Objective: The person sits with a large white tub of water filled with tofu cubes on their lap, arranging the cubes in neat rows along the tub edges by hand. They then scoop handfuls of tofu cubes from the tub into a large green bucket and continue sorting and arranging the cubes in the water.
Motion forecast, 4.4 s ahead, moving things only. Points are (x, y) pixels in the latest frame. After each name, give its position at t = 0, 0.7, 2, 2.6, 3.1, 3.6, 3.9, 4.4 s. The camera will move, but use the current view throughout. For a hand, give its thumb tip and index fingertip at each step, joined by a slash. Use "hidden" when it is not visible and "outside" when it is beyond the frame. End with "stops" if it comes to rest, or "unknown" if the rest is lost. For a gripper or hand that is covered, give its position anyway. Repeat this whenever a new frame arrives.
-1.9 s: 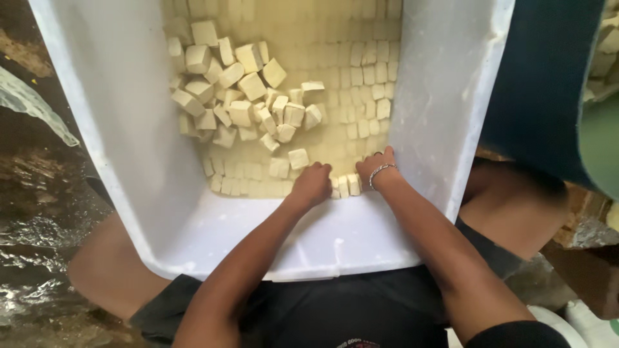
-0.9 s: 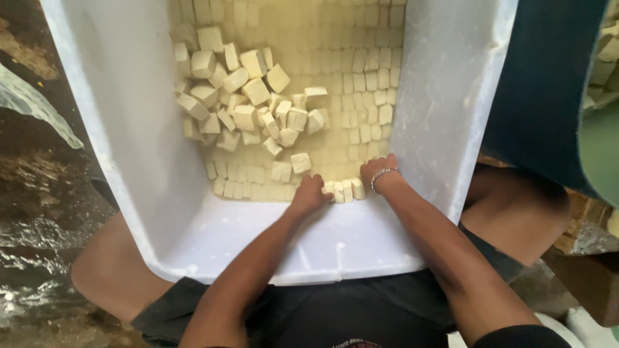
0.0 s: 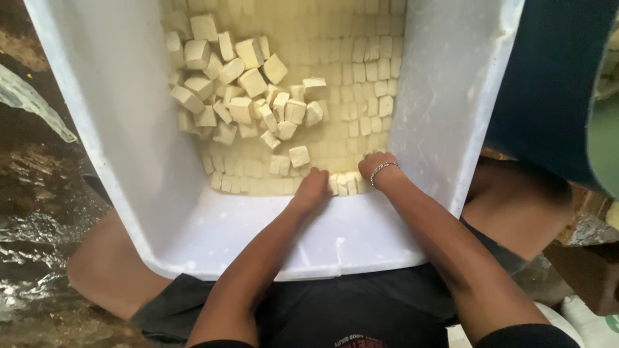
row of tofu cubes: (344, 184) (336, 189) (352, 183) (321, 185) (322, 179) stops
pale tofu cube: (271, 140) (271, 140) (271, 140) (271, 140) (271, 140) (271, 140) (271, 140) (284, 136)
pale tofu cube: (313, 113) (313, 113) (313, 113) (313, 113) (311, 98) (334, 102) stops
left hand: (334, 191)/(331, 177) (334, 187)/(332, 175) (345, 192)/(342, 179) (364, 182)/(360, 178) (285, 158)/(276, 153) (292, 161)/(283, 147) (272, 145)/(277, 142) (302, 149)/(308, 135)
right hand: (370, 170)/(368, 169) (351, 181)/(340, 178) (371, 171)/(370, 168) (370, 173)/(369, 171) (322, 113)/(315, 108) (321, 158)/(308, 152) (321, 156)/(308, 150) (326, 111)/(336, 93)

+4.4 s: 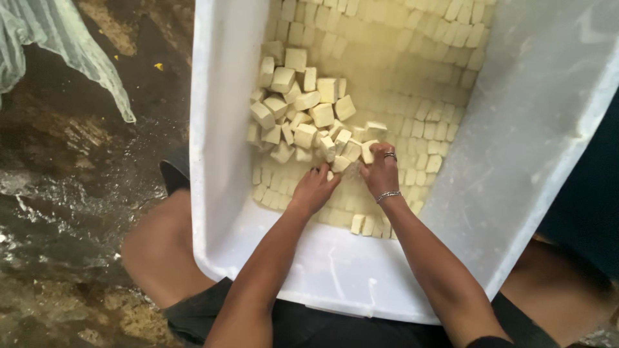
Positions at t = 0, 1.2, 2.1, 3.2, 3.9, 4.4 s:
pale tofu cube: (330, 175) (326, 209) hidden hidden hidden hidden
pale tofu cube: (369, 152) (332, 210) hidden hidden hidden hidden
pale tofu cube: (375, 130) (375, 130) (375, 130) (370, 126) (321, 106) hidden
left hand: (328, 186)/(337, 175) (324, 210)/(323, 194) (319, 208)/(317, 205) (300, 161)/(299, 151) (317, 163)/(321, 155) (307, 137)/(296, 121)
right hand: (361, 157)/(375, 143) (334, 214)/(329, 197) (333, 177)/(331, 165) (375, 140)/(369, 126) (326, 117)/(341, 95) (309, 196)/(300, 182)

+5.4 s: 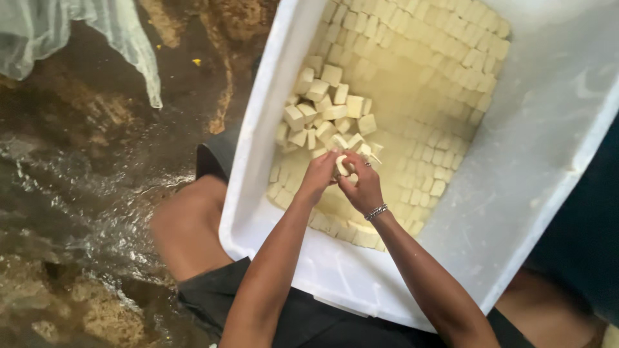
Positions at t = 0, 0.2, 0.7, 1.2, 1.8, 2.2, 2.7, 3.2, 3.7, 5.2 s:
handful of tofu cubes: (344, 165) (359, 164) (345, 149) (416, 164) (392, 164) (398, 167) (395, 170) (409, 164) (389, 152) hidden
pale tofu piece: hidden hidden hidden (358, 177) (348, 179) (343, 176) (360, 187) (375, 160) (343, 153) (263, 109)
left hand: (335, 150)/(346, 157) (344, 150)/(355, 153) (355, 178)/(340, 169) (361, 176)/(346, 176) (358, 180)/(341, 171) (352, 173)/(340, 166) (366, 177)/(362, 168) (378, 157)/(379, 155) (355, 148)/(355, 146) (283, 122)/(282, 102)
right hand: (339, 175)/(347, 159) (353, 176)/(365, 161) (345, 166)/(347, 151) (407, 171)/(421, 159) (377, 176)/(387, 159) (379, 176)/(398, 161) (384, 181)/(407, 160) (388, 177)/(426, 160) (369, 169)/(402, 141) (276, 193)/(275, 182)

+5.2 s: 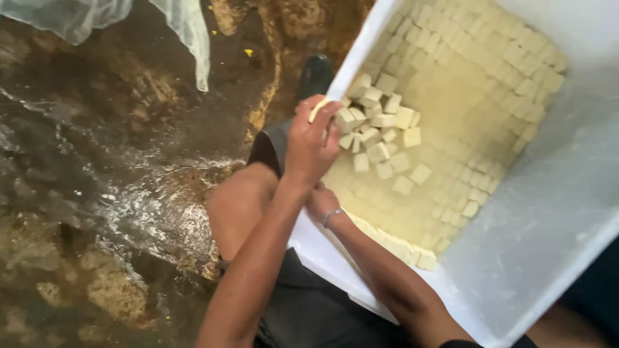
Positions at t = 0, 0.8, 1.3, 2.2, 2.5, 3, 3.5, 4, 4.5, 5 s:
handful of tofu cubes: hidden (413, 188) (396, 188) (412, 168) (400, 146) (385, 177) (414, 177) (404, 237) (401, 237) (390, 237)
handful of tofu cubes: hidden hidden (358, 168) (380, 163) (383, 170) (367, 176) (389, 199) (419, 224) (420, 237) (407, 230)
left hand: (333, 124)/(339, 105) (360, 181)/(358, 173) (350, 174)/(334, 169) (361, 184)/(362, 169) (366, 192)/(368, 172) (356, 193)/(350, 180) (372, 216)/(374, 199) (401, 228)/(392, 213) (395, 240)/(390, 222) (375, 238)/(379, 222)
right hand: (303, 191)/(302, 180) (405, 192)/(418, 181) (392, 201)/(396, 186) (395, 175)/(420, 162) (385, 149)/(403, 131) (371, 185)/(385, 169) (401, 183)/(424, 160) (409, 248)/(395, 231) (406, 244)/(394, 227) (386, 231)/(387, 227)

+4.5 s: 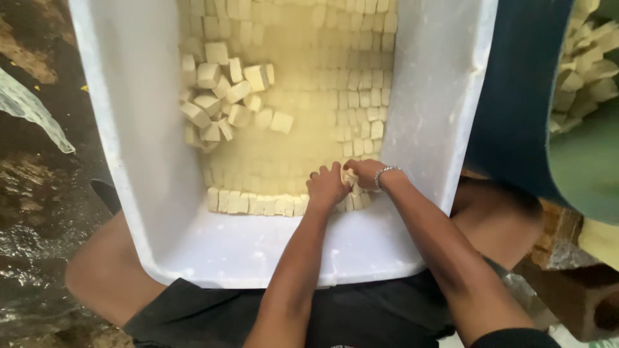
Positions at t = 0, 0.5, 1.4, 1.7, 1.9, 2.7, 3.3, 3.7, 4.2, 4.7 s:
handful of tofu cubes: (350, 178) (339, 183) (337, 191) (353, 190) stops
handful of tofu cubes: (343, 179) (327, 179) (324, 185) (329, 189) (340, 186) (326, 189) stops
handful of tofu cubes: hidden hidden hidden hidden hidden hidden (280, 79) (285, 90) (294, 125) (276, 88)
pale tofu cube: hidden hidden hidden hidden hidden hidden (207, 118) (229, 113) (237, 107) (240, 138)
left hand: (347, 183)/(336, 169) (328, 192)/(326, 174) (324, 186)/(318, 175) (322, 188)/(321, 177) (340, 190)/(338, 174) (372, 192)/(369, 186) (290, 145)/(291, 140) (236, 129)/(230, 115) (243, 123)/(235, 114) (245, 154)/(244, 152)
right hand: (357, 182)/(341, 171) (332, 181)/(333, 175) (335, 186)/(330, 184) (347, 176)/(340, 172) (369, 176)/(368, 174) (373, 175)/(374, 172) (291, 107)/(280, 91) (290, 105)/(280, 87) (301, 138)/(292, 123) (287, 106)/(276, 87)

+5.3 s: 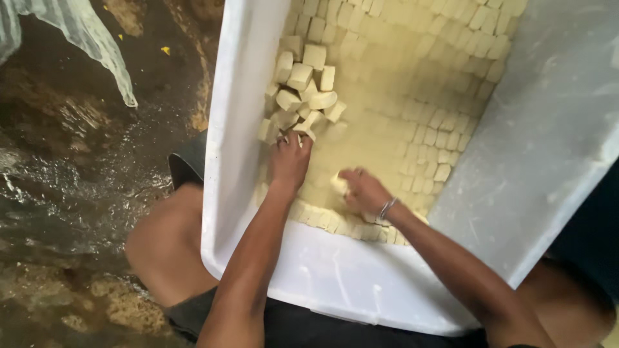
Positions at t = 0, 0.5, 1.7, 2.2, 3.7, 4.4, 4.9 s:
handful of tofu cubes: (341, 184) (346, 199) (354, 212) (354, 212) hidden hidden hidden
pale tofu cube: (301, 135) (335, 191) (329, 205) (329, 205) hidden hidden hidden
pale tofu cube: (323, 101) (323, 101) (320, 102) (332, 110) (310, 180) (310, 192) (311, 193)
pale tofu cube: (268, 131) (268, 131) hidden (276, 139) (290, 166) (297, 182) (300, 187)
left hand: (300, 149)/(303, 139) (332, 192)/(331, 182) (285, 138)/(278, 116) (285, 149)/(283, 142) (294, 167)/(292, 154) (292, 178)/(293, 171) (290, 187)/(293, 184)
right hand: (347, 193)/(340, 172) (356, 204)/(342, 181) (330, 111)/(331, 98) (330, 122)/(338, 106) (318, 200)/(306, 181) (316, 193)/(314, 180) (321, 192)/(320, 179)

